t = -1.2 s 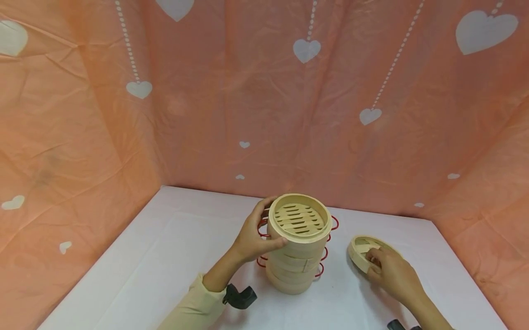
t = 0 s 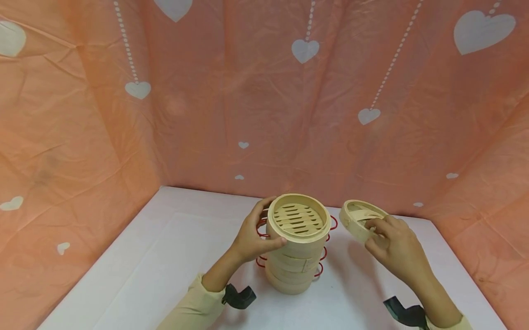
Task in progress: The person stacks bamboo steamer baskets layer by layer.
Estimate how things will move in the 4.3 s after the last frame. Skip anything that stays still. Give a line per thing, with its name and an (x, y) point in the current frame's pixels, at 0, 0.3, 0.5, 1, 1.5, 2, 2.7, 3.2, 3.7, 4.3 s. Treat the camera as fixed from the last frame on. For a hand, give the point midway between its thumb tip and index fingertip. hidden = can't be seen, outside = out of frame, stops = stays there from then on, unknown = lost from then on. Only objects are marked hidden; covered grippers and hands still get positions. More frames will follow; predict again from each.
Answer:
bamboo steamer lid: (366, 223) (365, 211) (362, 205) (352, 197) (334, 195) (318, 197) (305, 204) (303, 208) stops
right hand: (366, 235) (365, 224) (364, 220) (354, 213) (339, 215) (324, 219) (311, 227) (308, 231) stops

